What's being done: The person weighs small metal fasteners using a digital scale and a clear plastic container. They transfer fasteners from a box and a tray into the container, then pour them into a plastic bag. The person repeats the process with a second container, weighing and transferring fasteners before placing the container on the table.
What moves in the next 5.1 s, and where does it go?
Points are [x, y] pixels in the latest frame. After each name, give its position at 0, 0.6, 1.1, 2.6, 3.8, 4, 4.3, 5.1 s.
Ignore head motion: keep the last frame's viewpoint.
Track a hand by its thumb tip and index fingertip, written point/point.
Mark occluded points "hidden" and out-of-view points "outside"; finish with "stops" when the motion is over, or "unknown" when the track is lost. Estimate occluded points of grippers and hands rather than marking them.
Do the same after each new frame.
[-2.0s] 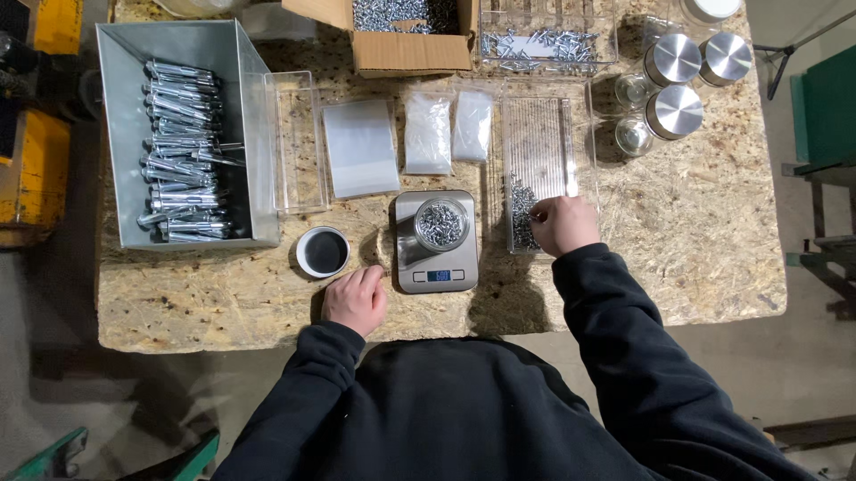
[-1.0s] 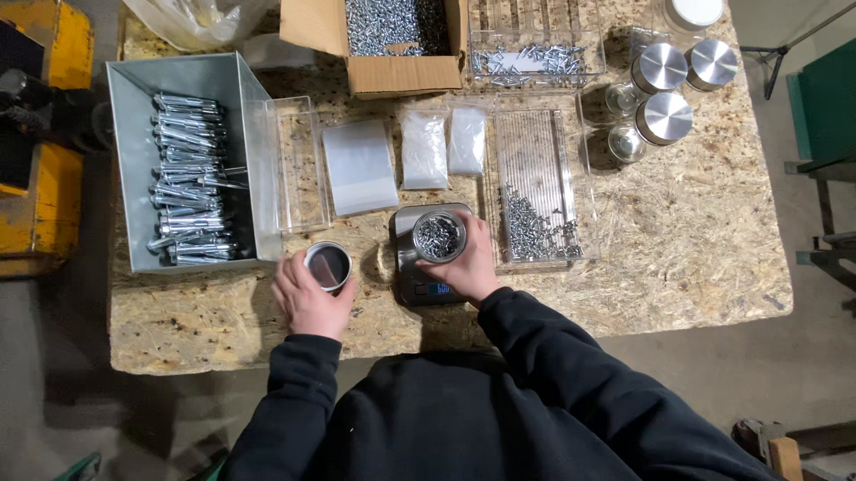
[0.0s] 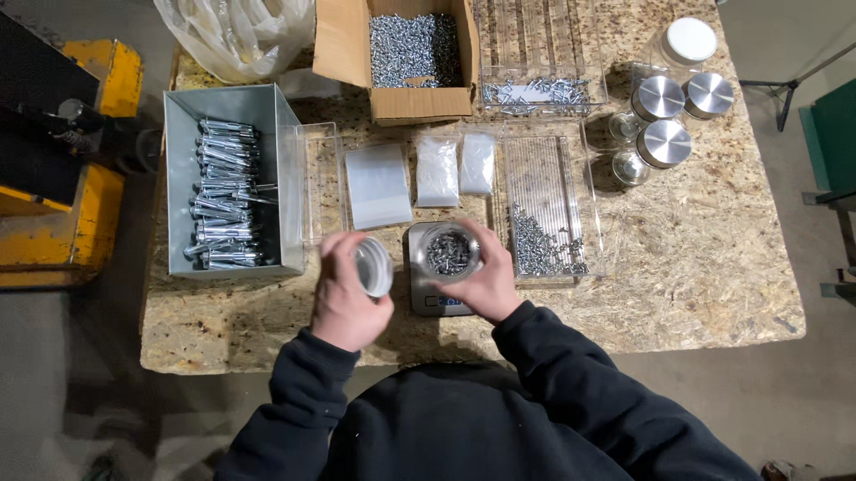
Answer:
glass jar: [447, 253] [456, 273] [459, 274] [520, 268] [642, 243] [710, 206] [708, 184] [710, 184]
silver metal jar lid: [372, 266] [431, 278] [433, 271] [500, 261] [660, 229] [726, 196] [730, 173] [731, 174]
left hand: [377, 294]/[360, 238] [437, 309]/[428, 242] [468, 277]/[424, 270] [548, 302]/[499, 214] [523, 280]/[514, 245] [452, 280]/[453, 267] stops
right hand: [425, 283]/[451, 220] [431, 298]/[439, 247] [432, 303]/[451, 244] [479, 299]/[508, 239] [630, 253]/[679, 217] [689, 214]/[739, 194] [690, 183]/[736, 172] [688, 183]/[734, 171]

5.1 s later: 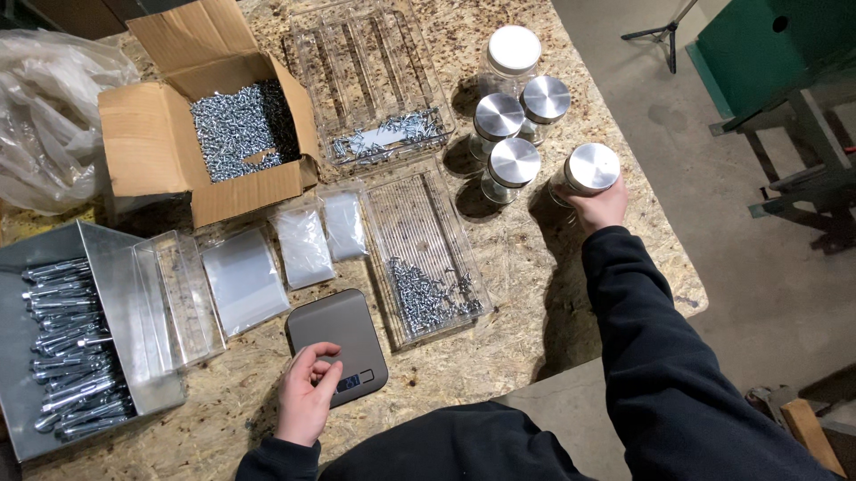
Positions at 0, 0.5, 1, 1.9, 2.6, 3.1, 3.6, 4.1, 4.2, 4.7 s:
glass jar: [576, 182] [585, 203] stops
silver metal jar lid: [593, 167] [603, 190] stops
glass jar: [504, 180] [504, 180] [504, 180] [515, 209] [369, 394] [335, 349] [330, 335] stops
silver metal jar lid: [514, 160] [514, 160] [514, 160] [519, 192] [335, 410] [267, 391] [262, 384] [266, 377] stops
clear ribbed plastic tray: [421, 253] [421, 253] [421, 253] [421, 253] [421, 253] [421, 253] [421, 253] [421, 253] [421, 253] [420, 233]
left hand: [338, 364]/[340, 353] [335, 369]/[336, 357] [332, 376]/[333, 366] [307, 390]/[309, 378] [342, 434]/[361, 368] [249, 368]/[275, 354] [289, 393]/[251, 411] [278, 397]/[260, 392] [275, 398]/[263, 391] [271, 385]/[265, 378]
right hand: [555, 187]/[597, 161] [565, 210]/[606, 185] [567, 209]/[608, 181] [488, 217]/[538, 172] [330, 456]/[313, 404] [335, 373]/[321, 321] [311, 377]/[320, 309] [437, 295]/[437, 263] [475, 274]/[490, 245] [474, 264]/[488, 279]

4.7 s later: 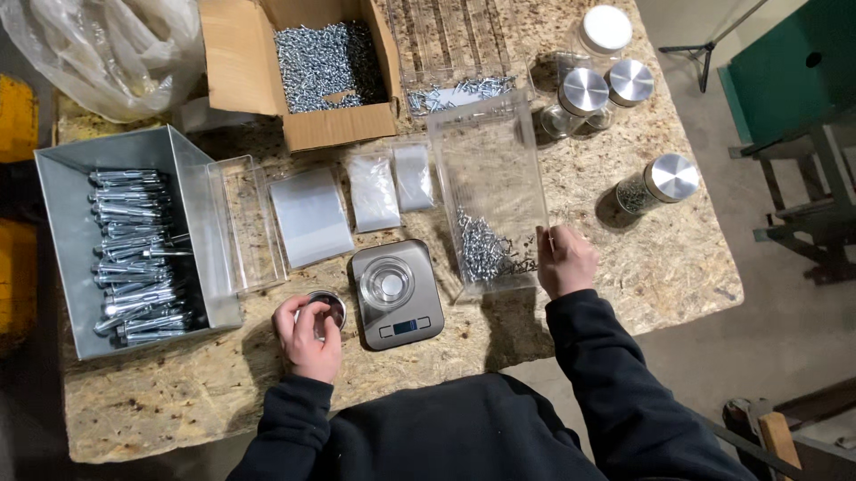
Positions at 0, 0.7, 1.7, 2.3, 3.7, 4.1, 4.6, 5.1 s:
silver metal screws pile: [484, 253] [498, 236] [467, 275] stops
clear ribbed plastic tray: [490, 194] [519, 159] [492, 211] stops
left hand: [327, 319]/[325, 311] [333, 320]/[333, 312] [338, 331]/[336, 318] [340, 330]/[334, 316] [339, 333]/[336, 319] [337, 334]/[334, 317] [340, 333]/[338, 319] [344, 331]/[341, 316]
right hand: [538, 230]/[549, 247] [563, 214]/[564, 232] [474, 286]/[466, 239] [478, 278]/[468, 254] [405, 271]/[396, 259] [388, 287]/[385, 287] [405, 273]/[383, 265] [477, 285]/[464, 243]

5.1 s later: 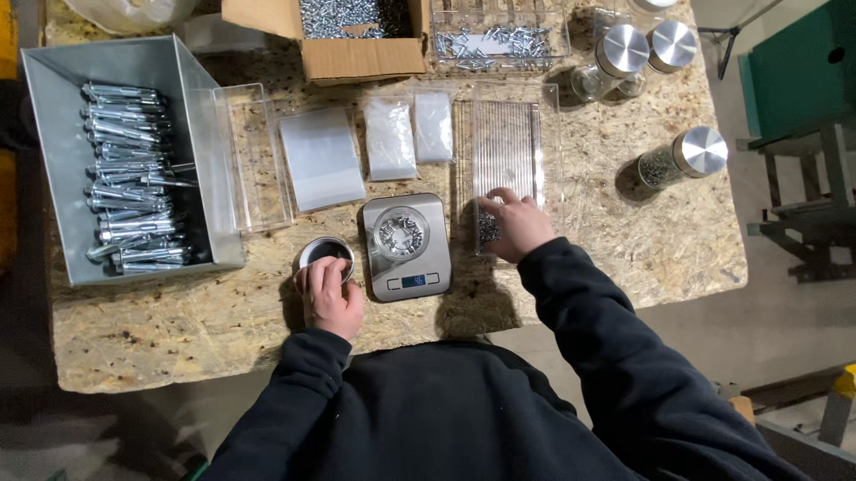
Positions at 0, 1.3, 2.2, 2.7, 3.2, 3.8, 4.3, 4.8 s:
right hand: [488, 248]/[479, 204] [504, 193]/[505, 182] [395, 246]/[392, 245] [500, 220]/[519, 199] [478, 248]/[483, 212] [496, 235]/[490, 228] [511, 202]/[511, 193] [394, 244]/[389, 239]

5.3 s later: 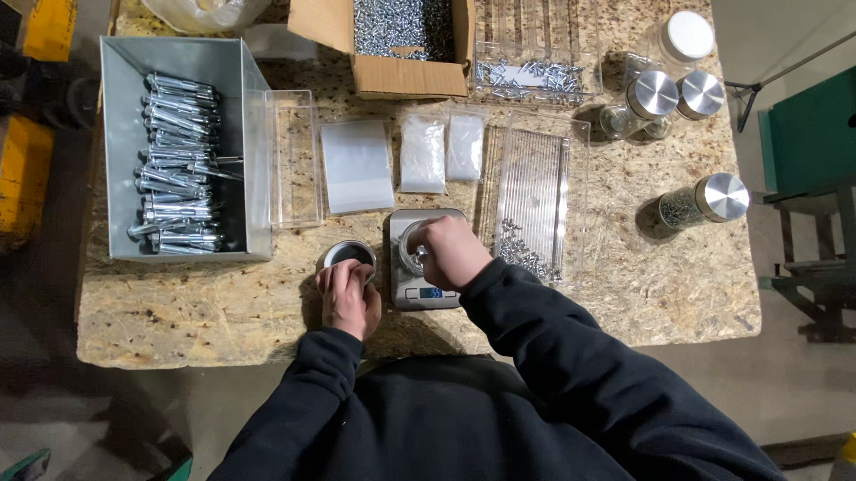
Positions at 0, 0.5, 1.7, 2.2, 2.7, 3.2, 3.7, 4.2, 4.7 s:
right hand: [423, 256]/[413, 256] [521, 260]/[508, 222] [553, 269]/[522, 275] [554, 269]/[551, 274] [541, 256]/[536, 252] [523, 228]/[515, 226] [426, 253]/[421, 256] [461, 245]/[447, 231] [562, 255]/[573, 257]

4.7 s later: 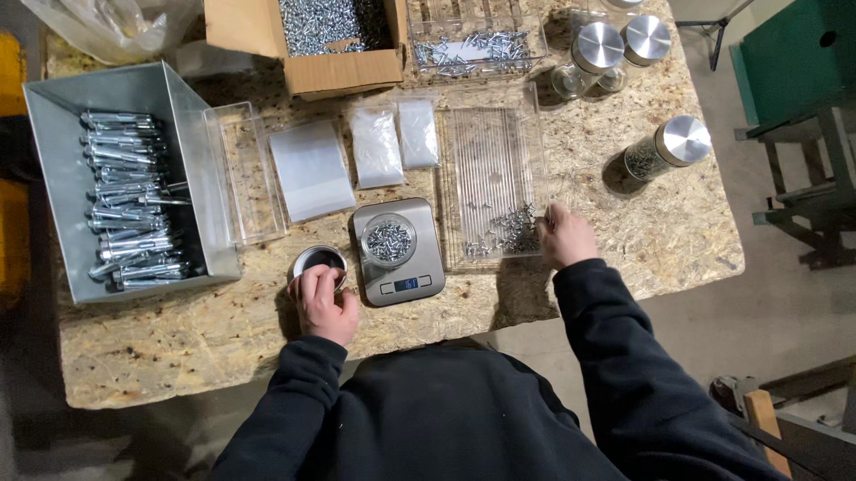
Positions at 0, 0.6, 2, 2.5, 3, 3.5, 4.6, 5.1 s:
silver metal screws pile: [511, 231] [553, 207] [383, 218] [384, 207] [362, 213] [346, 224] [333, 238] [376, 242]
clear ribbed plastic tray: [495, 179] [550, 109] [395, 87] [352, 85] [309, 96] [281, 118] [301, 99] [378, 100]
left hand: [344, 293]/[342, 278] [349, 261]/[349, 251] [419, 256]/[373, 215] [414, 251]/[371, 217] [410, 247]/[373, 221] [410, 241]/[366, 212] [416, 244]/[370, 215] [416, 258]/[377, 223]
right hand: [534, 228]/[546, 228] [575, 192]/[583, 191] [474, 163]/[476, 116] [456, 165]/[439, 122] [439, 179]/[411, 146] [431, 204]/[404, 178] [446, 185]/[422, 162] [472, 173]/[475, 129]

